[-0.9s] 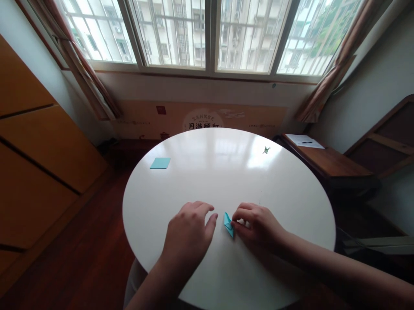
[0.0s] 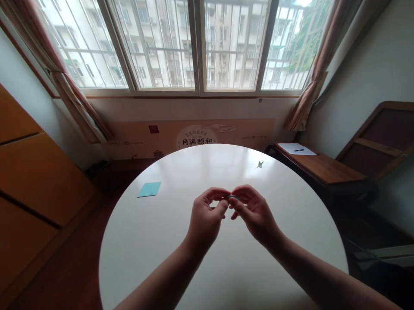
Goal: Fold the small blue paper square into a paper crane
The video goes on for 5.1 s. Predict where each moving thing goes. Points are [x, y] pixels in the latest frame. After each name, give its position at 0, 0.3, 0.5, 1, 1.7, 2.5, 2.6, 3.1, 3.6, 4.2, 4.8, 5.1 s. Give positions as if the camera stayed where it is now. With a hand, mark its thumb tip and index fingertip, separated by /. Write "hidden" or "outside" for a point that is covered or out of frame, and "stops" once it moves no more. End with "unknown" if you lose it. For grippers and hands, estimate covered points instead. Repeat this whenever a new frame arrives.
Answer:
small folded blue origami paper: [230, 198] [230, 201] [230, 202] [228, 205] [231, 207] [232, 206] [233, 205] [229, 204] [230, 205] [232, 208] [230, 212] [234, 217]
left hand: [229, 201]/[230, 197] [231, 202]/[232, 201] [231, 204]/[232, 202] [230, 206]/[232, 208] [229, 205]/[232, 210] [228, 203]/[231, 210] [228, 203]/[230, 211] [228, 200]/[229, 211] [228, 202]/[231, 206] [230, 203]/[232, 209] [232, 213]/[230, 218] [231, 215]/[232, 219]
right hand: [230, 199]/[233, 196] [233, 202]/[234, 202] [233, 205]/[233, 200] [233, 210]/[230, 207] [233, 207]/[232, 202] [233, 206]/[232, 201] [231, 209]/[232, 201] [232, 206]/[232, 204] [232, 207]/[231, 202] [232, 203]/[232, 209] [230, 214]/[232, 216] [234, 216]/[237, 219]

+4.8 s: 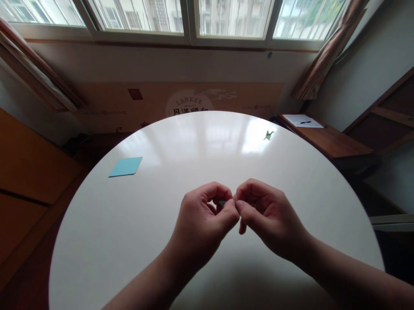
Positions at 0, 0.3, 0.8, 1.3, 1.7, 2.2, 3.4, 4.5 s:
small folded blue origami paper: [233, 202] [240, 210] [244, 195] [242, 179] [228, 215] [228, 218] [223, 210] [225, 210]
left hand: [238, 205]/[235, 212] [235, 207]/[236, 214] [228, 191]/[229, 198] [236, 200]/[234, 208] [213, 185]/[220, 185] [217, 221]/[231, 228] [214, 222]/[229, 216] [215, 225]/[231, 213]
right hand: [233, 205]/[237, 209] [239, 208]/[244, 213] [232, 203]/[234, 205] [241, 181]/[243, 190] [231, 217]/[234, 214] [246, 228]/[243, 237] [237, 218]/[231, 222] [240, 219]/[232, 223]

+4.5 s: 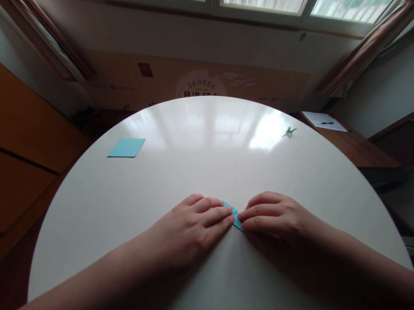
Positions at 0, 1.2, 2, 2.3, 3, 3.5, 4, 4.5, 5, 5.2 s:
left hand: [222, 233]/[241, 221] [223, 235]/[240, 222] [222, 232]/[233, 223] [222, 235]/[236, 222] [237, 260]/[242, 231] [234, 255]/[244, 231] [234, 258]/[236, 238] [231, 255]/[241, 233] [231, 253]/[245, 236] [235, 250]/[242, 234]
right hand: [253, 230]/[243, 234] [250, 227]/[238, 229] [248, 229]/[239, 233] [253, 217]/[243, 219] [247, 219]/[239, 220] [246, 219]/[238, 223] [247, 219]/[237, 221] [246, 221]/[236, 225] [246, 221]/[237, 222] [246, 222]/[230, 214]

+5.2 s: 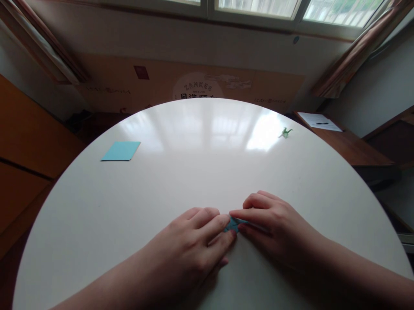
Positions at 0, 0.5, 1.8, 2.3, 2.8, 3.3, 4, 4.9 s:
small folded blue origami paper: [233, 224] [228, 229] [229, 164] [230, 161] [239, 165] [258, 183] [256, 192] [253, 181]
left hand: [231, 254]/[237, 236] [187, 189]/[199, 183] [237, 162]/[225, 179] [240, 159]/[233, 177] [253, 171]/[244, 178] [286, 210]/[276, 212] [265, 181]/[274, 198] [266, 188]/[263, 195]
right hand: [242, 225]/[225, 217] [240, 231]/[227, 228] [232, 178]/[228, 191] [235, 182]/[221, 186] [260, 169]/[251, 161] [271, 172]/[251, 178] [268, 179]/[252, 178] [256, 177]/[248, 182]

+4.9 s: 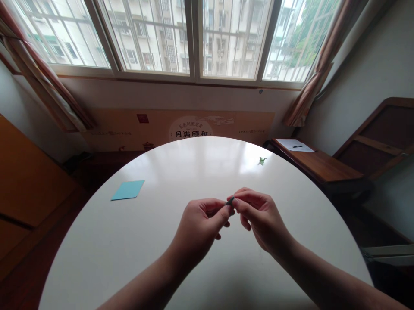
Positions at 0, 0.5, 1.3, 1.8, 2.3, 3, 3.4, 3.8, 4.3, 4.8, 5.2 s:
small folded blue origami paper: [230, 203] [229, 209] [231, 215] [231, 219] [231, 218] [229, 218] [228, 221] [228, 222] [229, 220] [228, 208] [221, 196]
left hand: [237, 207]/[239, 213] [237, 203]/[243, 213] [237, 208]/[243, 218] [239, 214]/[240, 225] [238, 213]/[241, 225] [236, 211]/[236, 225] [237, 215]/[237, 227] [238, 215]/[238, 227] [239, 214]/[238, 226] [232, 206]/[228, 212] [225, 197]/[215, 181]
right hand: [231, 200]/[227, 204] [231, 201]/[227, 206] [233, 204]/[229, 206] [235, 210]/[233, 210] [233, 210]/[231, 210] [232, 209]/[235, 212] [234, 212]/[236, 215] [235, 210]/[236, 212] [237, 210]/[237, 213] [230, 199]/[235, 211] [234, 193]/[236, 206]

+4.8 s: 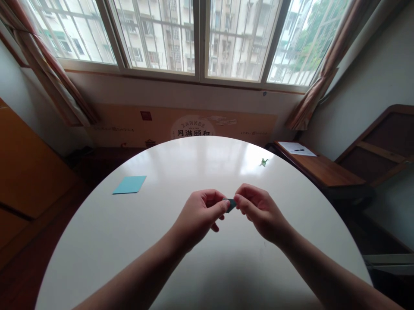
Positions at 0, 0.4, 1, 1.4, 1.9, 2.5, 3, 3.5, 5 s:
small folded blue origami paper: [231, 205] [224, 193] [224, 194] [227, 190] [230, 193] [232, 196] [230, 197] [230, 197] [233, 203]
left hand: [235, 203]/[230, 210] [229, 193]/[217, 178] [224, 197]/[222, 192] [227, 197]/[227, 195] [225, 200]/[234, 201] [229, 195]/[227, 190] [228, 197]/[227, 201] [228, 197]/[228, 202] [232, 207]/[232, 212]
right hand: [233, 195]/[238, 209] [237, 190]/[239, 204] [225, 200]/[222, 207] [227, 200]/[222, 204] [231, 199]/[223, 205] [236, 191]/[227, 203] [234, 197]/[227, 204] [230, 200]/[225, 204] [234, 209]/[235, 215]

